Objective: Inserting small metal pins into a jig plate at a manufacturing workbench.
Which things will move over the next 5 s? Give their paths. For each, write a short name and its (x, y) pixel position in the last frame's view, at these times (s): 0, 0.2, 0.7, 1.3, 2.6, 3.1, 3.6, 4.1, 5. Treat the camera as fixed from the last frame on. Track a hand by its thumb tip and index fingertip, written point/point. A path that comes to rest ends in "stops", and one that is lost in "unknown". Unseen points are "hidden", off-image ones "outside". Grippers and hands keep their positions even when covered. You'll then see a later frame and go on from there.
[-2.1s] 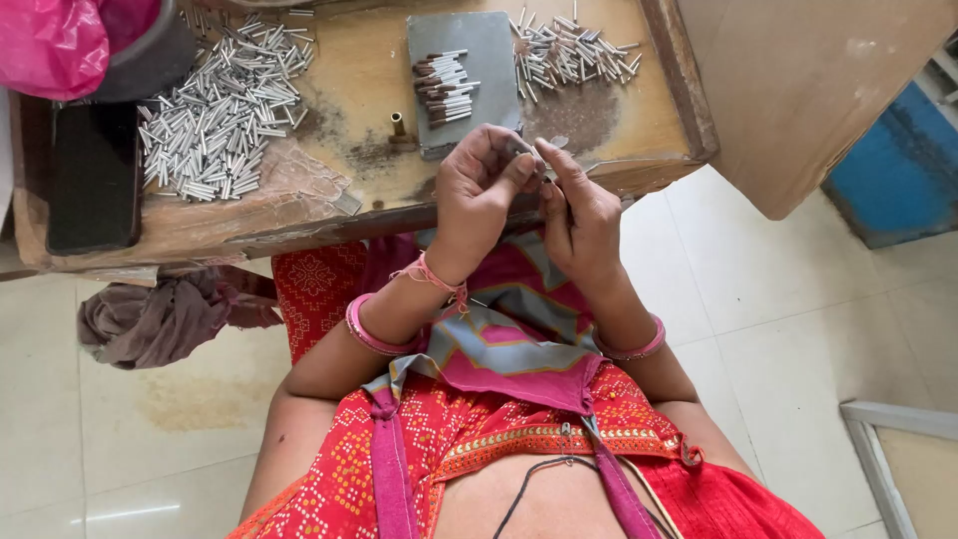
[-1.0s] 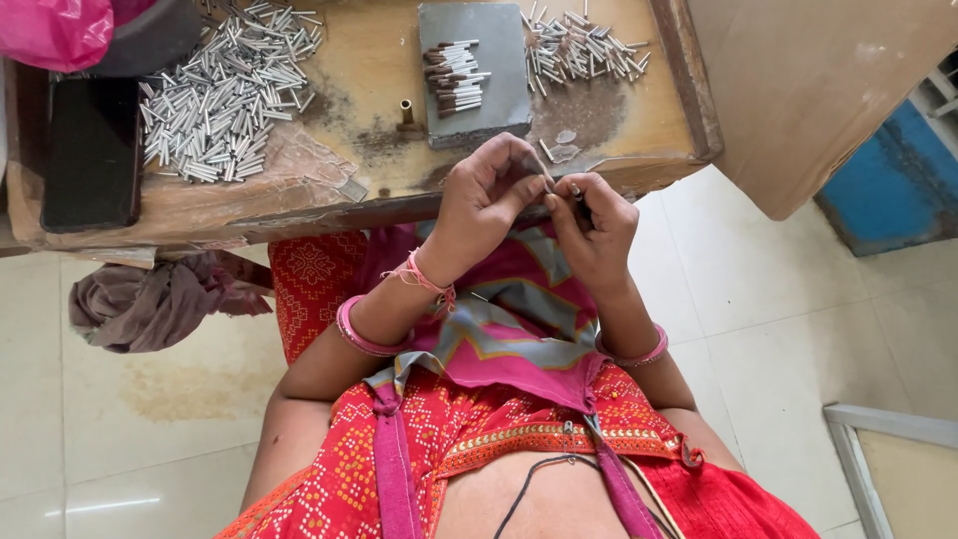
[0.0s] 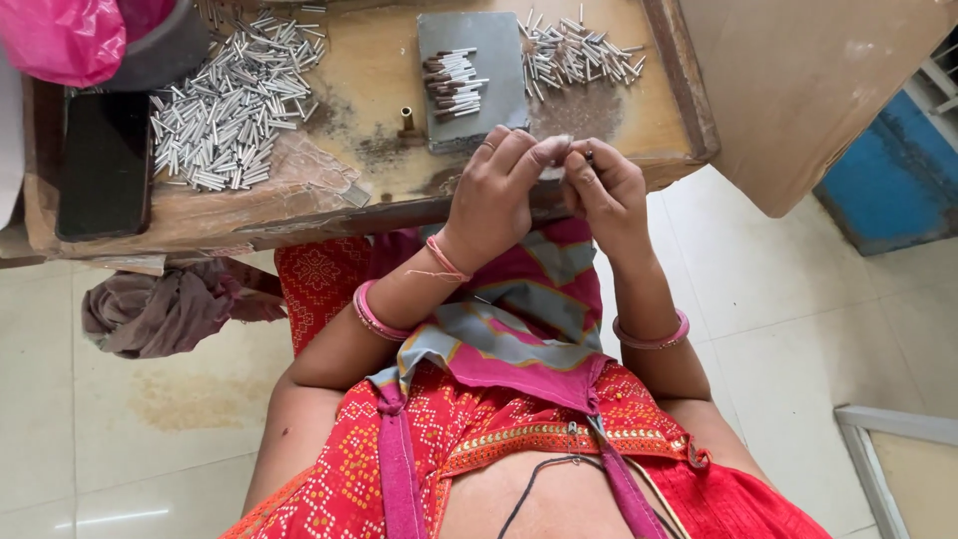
thin metal rod tool with dark grip: (590, 159) (621, 144) (557, 201) (554, 205) (574, 227) (569, 216) (567, 101) (611, 129) (640, 84)
small silver metal tube: (569, 147) (557, 173) (528, 158) (534, 179) (543, 207) (544, 195) (486, 88) hidden hidden
small silver metal tube: hidden hidden hidden hidden hidden hidden hidden (577, 103) (574, 126)
left hand: (531, 173)/(556, 140) (545, 170)/(548, 168) (518, 149)/(515, 148) (528, 175)/(523, 173) (543, 199)/(536, 193) (539, 197)/(530, 185) (474, 99)/(476, 83) (573, 99)/(563, 85) (570, 135)/(570, 135)
right hand: (571, 156)/(559, 162) (607, 146)/(598, 122) (546, 180)/(535, 153) (540, 187)/(534, 149) (544, 214)/(549, 209) (548, 199)/(551, 196) (561, 101)/(567, 96) (587, 118)/(591, 116) (626, 84)/(615, 66)

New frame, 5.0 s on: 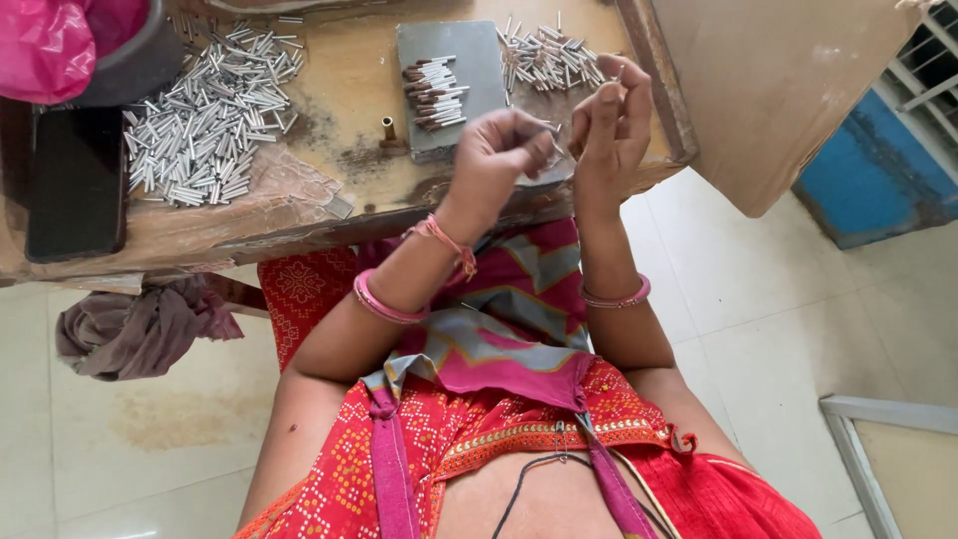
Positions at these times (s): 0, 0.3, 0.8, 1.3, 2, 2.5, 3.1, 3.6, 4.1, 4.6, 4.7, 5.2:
thin metal rod tool with dark grip: (612, 87) (575, 146) (555, 183) (568, 194) (563, 194) (553, 118) (594, 91) (549, 169) (567, 197) (561, 208) (558, 204) (535, 125)
small silver metal tube: (551, 129) (531, 131) (523, 137) (529, 171) (530, 180) (452, 93) hidden hidden hidden hidden hidden hidden
small silver metal tube: hidden hidden hidden (553, 137) (553, 137) (556, 146) (560, 157) (519, 137) (535, 174) (524, 183) (525, 182) (440, 100)
left hand: (547, 138)/(547, 138) (515, 119)/(518, 119) (512, 138)/(510, 133) (522, 174)/(521, 165) (523, 186)/(518, 177) (451, 106)/(445, 88) (556, 158)/(555, 158) (509, 129)/(505, 121) (528, 174)/(526, 164) (513, 173)/(511, 169) (517, 180)/(513, 172) (439, 117)/(430, 99)
right hand: (598, 87)/(587, 70) (571, 119)/(558, 112) (534, 161)/(529, 127) (538, 179)/(537, 173) (540, 173)/(544, 172) (543, 114)/(552, 108) (595, 98)/(582, 82) (531, 149)/(527, 110) (538, 176)/(542, 172) (534, 193)/(544, 194) (530, 188)/(539, 185) (525, 128)/(536, 118)

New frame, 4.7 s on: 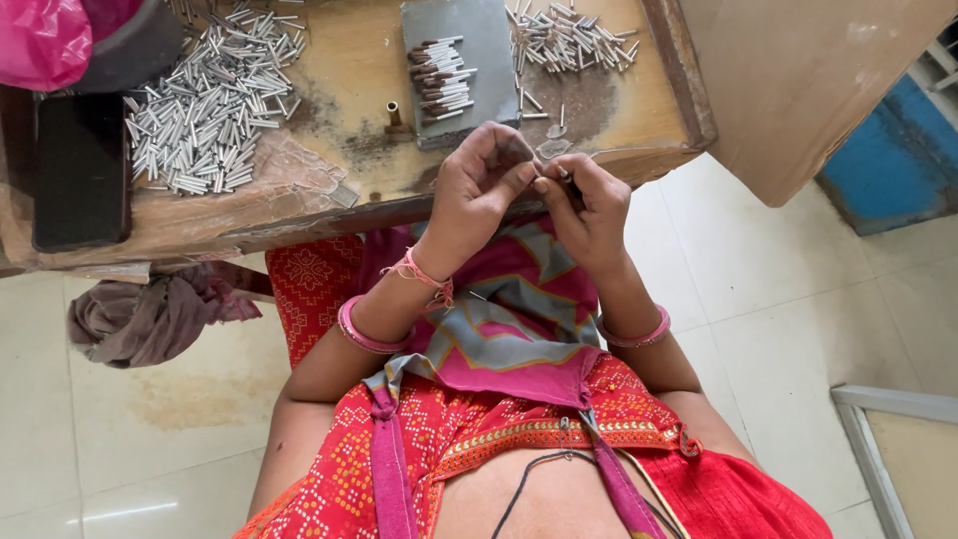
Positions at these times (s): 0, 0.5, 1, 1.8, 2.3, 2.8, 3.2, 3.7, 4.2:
thin metal rod tool with dark grip: (572, 192) (548, 109) (568, 113) (607, 100) (565, 167) (564, 190) (565, 203) (572, 210) (577, 214)
small silver metal tube: (537, 169) (450, 82) hidden hidden hidden hidden hidden hidden hidden
small silver metal tube: hidden hidden (552, 96) (560, 106) (535, 131) (537, 163) (530, 174) (540, 186) (549, 193)
left hand: (529, 167)/(525, 158) (448, 100)/(440, 82) (508, 109)/(511, 95) (544, 99)/(542, 106) (522, 110)/(517, 108) (524, 152)/(521, 146) (516, 154)/(516, 146) (528, 172)/(527, 171) (544, 189)/(538, 182)
right hand: (542, 176)/(552, 172) (537, 111)/(548, 101) (549, 124)/(561, 117) (576, 93)/(584, 87) (554, 146)/(545, 120) (543, 172)/(538, 132) (544, 189)/(533, 175) (547, 196)/(554, 196) (549, 206)/(551, 197)

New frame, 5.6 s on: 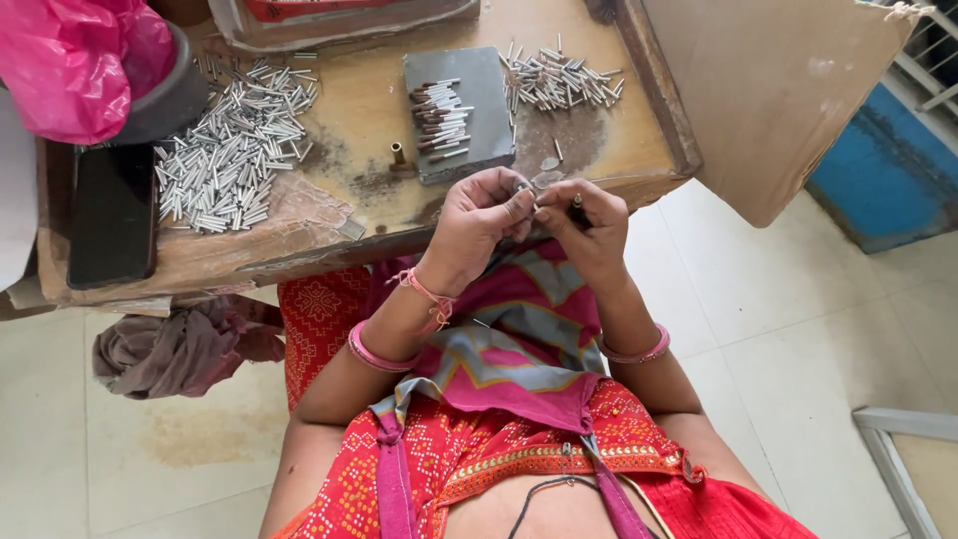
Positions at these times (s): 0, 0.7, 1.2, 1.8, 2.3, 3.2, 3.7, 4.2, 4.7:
thin metal rod tool with dark grip: (579, 213) (550, 229) (577, 241) (573, 222) (583, 165) (554, 232) (573, 239) (578, 243) (568, 98)
small silver metal tube: (533, 193) (528, 202) (546, 222) (534, 213) (463, 146) hidden hidden hidden hidden
small silver metal tube: (557, 148) (557, 148) (557, 148) (557, 148) (573, 151) (534, 203) (544, 219) (545, 222) (482, 156)
left hand: (525, 195)/(523, 197) (522, 201)/(518, 197) (536, 221)/(539, 211) (519, 219)/(516, 207) (466, 146)/(465, 136) (532, 198)/(523, 197) (540, 220)/(538, 212) (538, 214)/(531, 207) (475, 162)/(475, 152)
right hand: (540, 209)/(546, 199) (533, 215)/(526, 171) (551, 226)/(557, 223) (549, 204)/(555, 204) (572, 161)/(585, 156) (542, 217)/(535, 176) (544, 227)/(546, 227) (548, 229)/(556, 232) (558, 101)/(570, 93)

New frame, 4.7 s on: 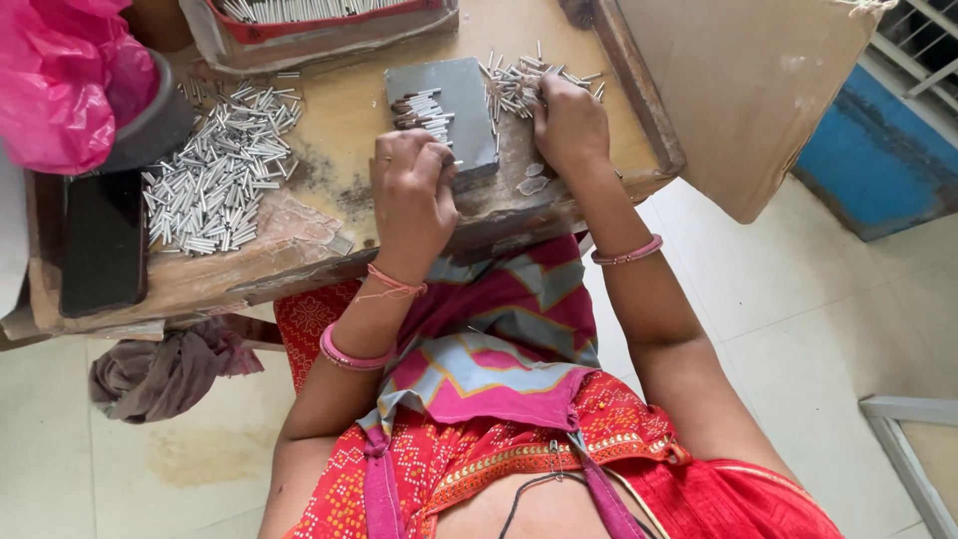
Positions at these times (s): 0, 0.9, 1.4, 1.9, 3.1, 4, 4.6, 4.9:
thin metal rod tool with dark grip: (542, 99) (544, 160) (544, 206) (576, 221) (552, 147) (550, 216) (574, 235) (576, 245)
small silver metal tube: hidden (506, 123) (517, 175) (543, 209) (444, 158) hidden hidden hidden
small silver metal tube: hidden hidden hidden hidden hidden (524, 185) (542, 216) (538, 223)
left hand: (448, 167)/(447, 157) (494, 113)/(491, 113) (511, 170)/(507, 169) (529, 205)/(529, 195) (474, 147)/(468, 135) (515, 183)/(510, 177) (532, 219)/(536, 210) (529, 214)/(528, 208)
right hand: (531, 102)/(544, 94) (530, 144)/(517, 114) (526, 191)/(519, 142) (548, 217)/(556, 212) (533, 138)/(541, 133) (532, 199)/(525, 159) (546, 221)/(548, 218) (547, 232)/(557, 231)

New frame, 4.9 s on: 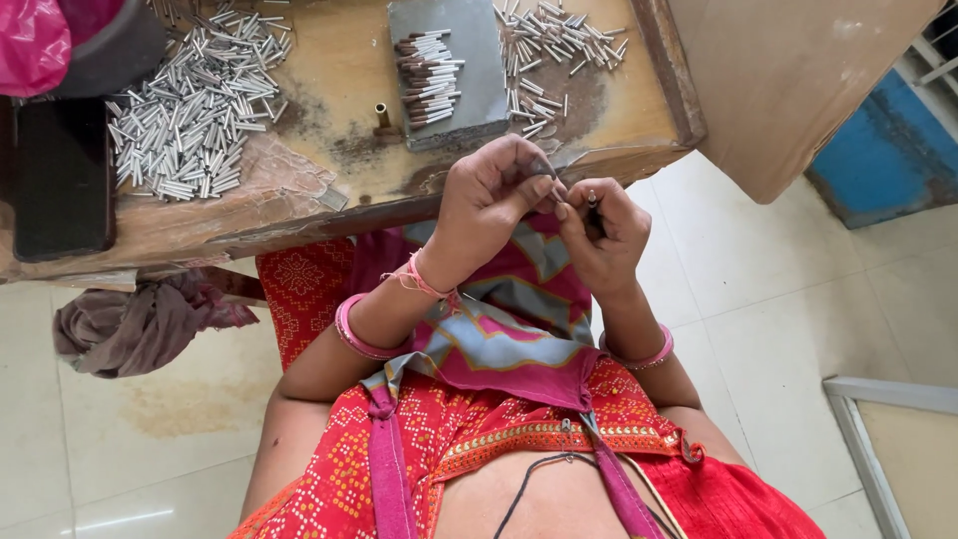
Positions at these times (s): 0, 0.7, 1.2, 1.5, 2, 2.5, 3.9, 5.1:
thin metal rod tool with dark grip: (593, 217) (617, 125) (574, 108) (588, 102) (583, 26) (567, 110) (583, 177) (567, 107)
small silver metal tube: (555, 190) (514, 135) hidden hidden hidden hidden hidden hidden
small silver metal tube: hidden hidden hidden (565, 96) (540, 83) (526, 73) (550, 152) (452, 101)
left hand: (548, 180)/(547, 173) (504, 140)/(502, 128) (510, 102)/(510, 89) (549, 115)/(561, 93) (549, 96)/(548, 103) (519, 71)/(514, 75) (538, 144)/(534, 139) (449, 113)/(443, 96)
right hand: (562, 201)/(574, 200) (591, 101)/(593, 105) (554, 103)/(562, 95) (564, 101)/(564, 103) (586, 30)/(578, 16) (538, 98)/(551, 92) (554, 165)/(556, 156) (556, 104)/(568, 103)

